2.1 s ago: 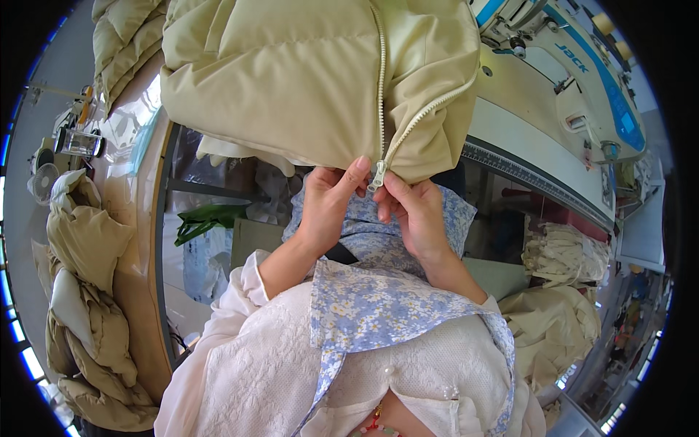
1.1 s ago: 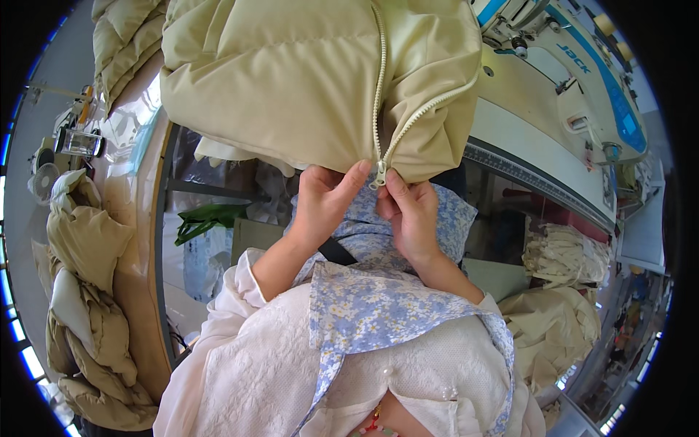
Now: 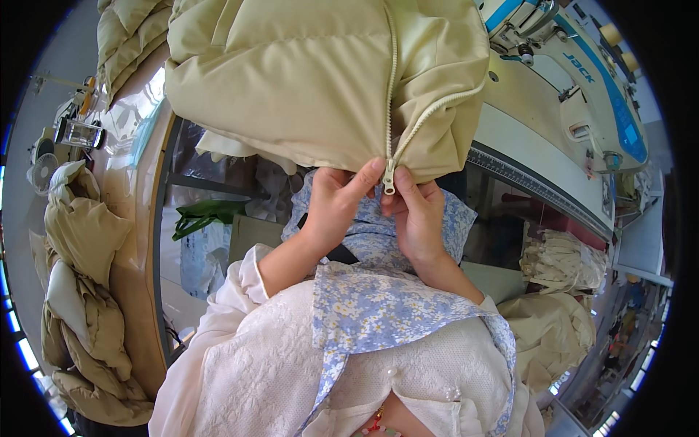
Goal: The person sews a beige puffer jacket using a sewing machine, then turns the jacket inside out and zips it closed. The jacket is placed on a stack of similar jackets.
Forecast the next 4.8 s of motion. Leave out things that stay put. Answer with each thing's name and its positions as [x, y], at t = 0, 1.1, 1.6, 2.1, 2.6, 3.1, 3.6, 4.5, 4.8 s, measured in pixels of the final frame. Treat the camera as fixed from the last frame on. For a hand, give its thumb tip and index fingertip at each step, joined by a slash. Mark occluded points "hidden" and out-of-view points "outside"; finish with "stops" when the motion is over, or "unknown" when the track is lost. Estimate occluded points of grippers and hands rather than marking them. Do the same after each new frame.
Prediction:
left hand: [379, 163]/[385, 174] [358, 159]/[378, 164] [362, 162]/[379, 170] [363, 162]/[380, 171] [360, 169]/[366, 171] [359, 168]/[371, 178] [359, 166]/[374, 178] [360, 164]/[372, 171] [366, 168]/[366, 166]
right hand: [404, 168]/[388, 170] [407, 205]/[413, 201] [393, 166]/[395, 157] [401, 160]/[393, 154] [382, 160]/[384, 151] [386, 181]/[388, 148] [393, 177]/[395, 169] [394, 171]/[380, 168] [392, 167]/[381, 166]

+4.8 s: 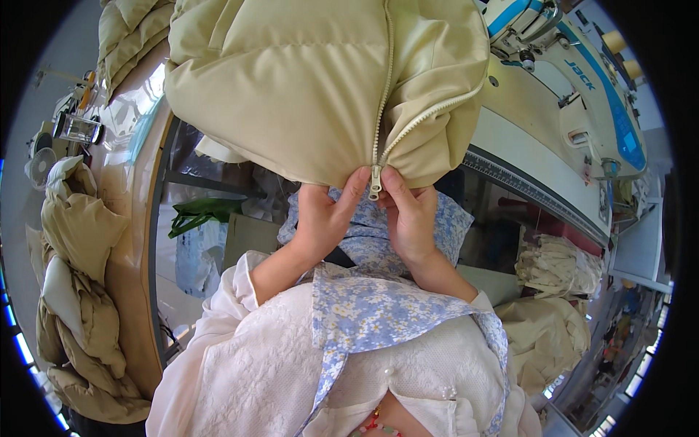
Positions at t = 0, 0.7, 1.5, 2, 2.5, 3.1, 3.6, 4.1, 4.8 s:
left hand: [364, 171]/[365, 168] [360, 169]/[370, 174] [384, 162]/[384, 160] [381, 150]/[378, 155] [364, 158]/[368, 164] [374, 164]/[375, 171] [367, 167]/[364, 180] [364, 168]/[362, 167] [361, 168]/[372, 184]
right hand: [390, 171]/[380, 169] [390, 186]/[389, 170] [388, 185]/[392, 180] [402, 200]/[402, 202] [393, 184]/[388, 185] [394, 173]/[386, 178] [381, 219]/[398, 201] [376, 164]/[385, 158] [376, 174]/[379, 168]

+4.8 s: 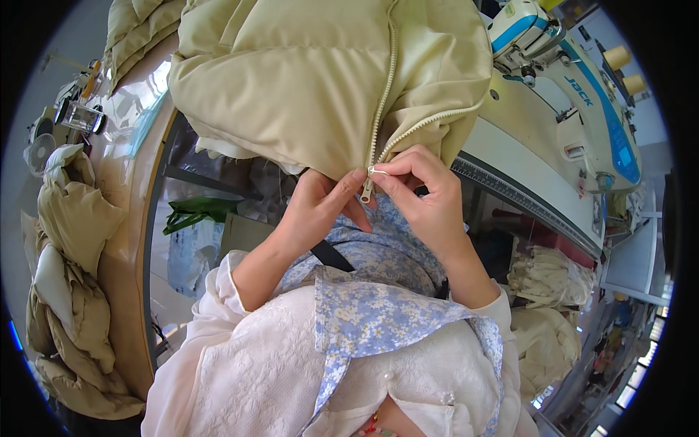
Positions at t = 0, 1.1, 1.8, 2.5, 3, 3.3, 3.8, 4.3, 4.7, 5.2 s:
left hand: [362, 173]/[371, 189] [361, 185]/[364, 192] [357, 181]/[362, 186] [360, 183]/[365, 185] [353, 178]/[362, 177] [362, 171]/[362, 164] [364, 172]/[364, 181] [360, 180]/[362, 180] [354, 178]/[353, 175] [361, 176]/[368, 193]
right hand: [377, 179]/[380, 173] [376, 176]/[381, 171] [367, 222]/[374, 213] [378, 186]/[387, 178] [387, 188]/[375, 194] [383, 179]/[376, 176] [376, 208]/[383, 205] [379, 179]/[383, 174] [369, 169]/[375, 167] [382, 182]/[386, 178]

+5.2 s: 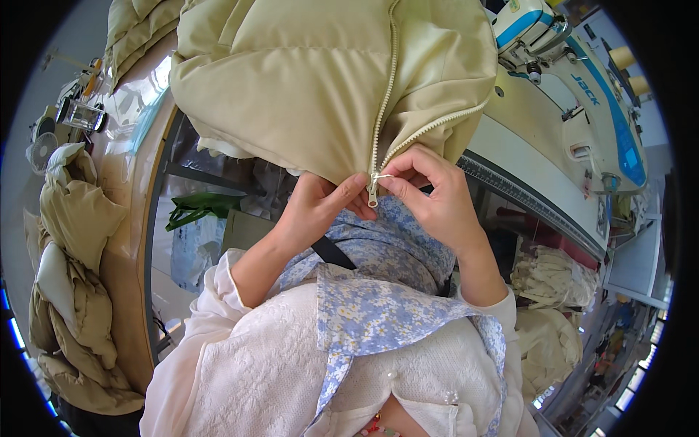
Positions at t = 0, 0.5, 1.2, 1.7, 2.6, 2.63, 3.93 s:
left hand: [363, 174]/[370, 191] [357, 166]/[360, 176] [401, 181]/[396, 186] [389, 153]/[392, 177] [338, 144]/[368, 162] [343, 144]/[368, 160] [371, 177]/[368, 170]
right hand: [385, 180]/[388, 177] [374, 212]/[376, 208] [402, 215]/[407, 208] [414, 186]/[389, 198] [389, 183]/[381, 178] [389, 184]/[381, 179] [396, 171]/[392, 158]

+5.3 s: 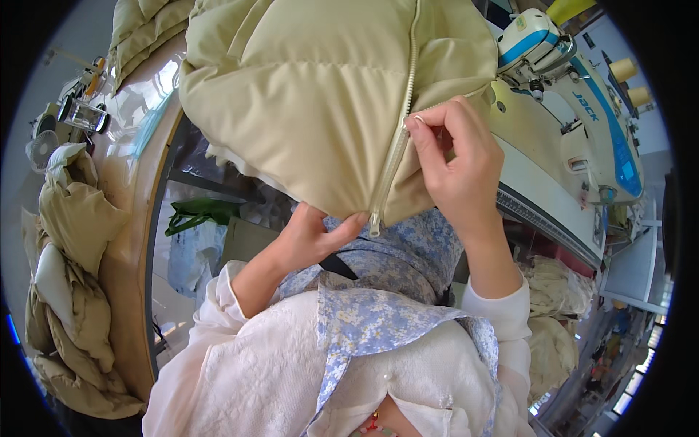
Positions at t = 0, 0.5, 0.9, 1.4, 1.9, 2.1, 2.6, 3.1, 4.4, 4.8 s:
beige puffer jacket: [347, 98] [337, 72] [315, 69] [241, 37] [288, 37] [305, 46] [304, 50] [306, 51] [289, 37] [294, 31]
left hand: [360, 211]/[363, 192] [328, 173]/[322, 143] [279, 175]/[268, 145] [111, 156]/[112, 128] [290, 136]/[292, 118] [296, 138]/[304, 119] [320, 146]/[322, 126] [332, 151]/[332, 126] [297, 174]/[281, 192] [361, 52]/[334, 53]
right hand: [413, 115]/[423, 124] [454, 108]/[448, 100] [454, 78]/[444, 65] outside outside [385, 121]/[362, 93] [339, 85]/[347, 68] [346, 91]/[356, 79] [341, 106]/[343, 97] [332, 122]/[344, 125]

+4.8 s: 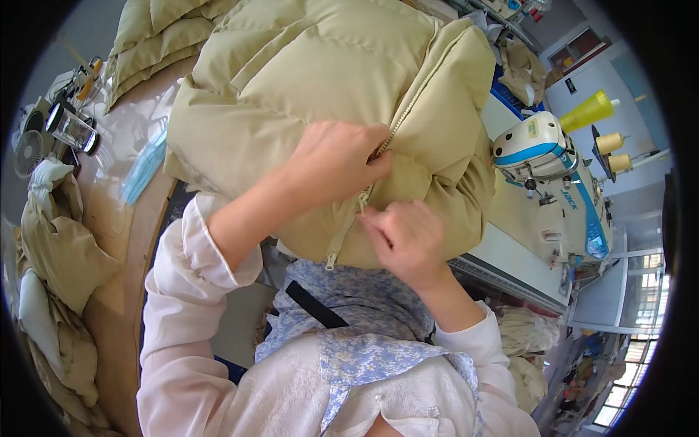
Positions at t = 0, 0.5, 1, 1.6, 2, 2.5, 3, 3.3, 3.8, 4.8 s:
beige puffer jacket: [333, 120] [337, 132] [334, 134] [332, 138] [333, 142] [328, 141] [332, 133] [325, 148] [327, 152] [310, 120]
left hand: [394, 157]/[366, 149] [286, 236]/[293, 263] [348, 244]/[347, 224] [353, 249]/[352, 233] [349, 253]/[353, 230] [318, 257]/[344, 251] [341, 259]/[348, 256] [331, 257]/[341, 257] [328, 265]/[336, 251] [189, 276]/[188, 252]
right hand: [358, 224]/[371, 233] [359, 255]/[362, 241] [405, 163]/[415, 152] [402, 182]/[394, 173] [404, 181]/[393, 172] [347, 259]/[347, 253] [343, 240]/[358, 236] [345, 242]/[361, 240] [380, 173]/[396, 175] [465, 27]/[464, 26]

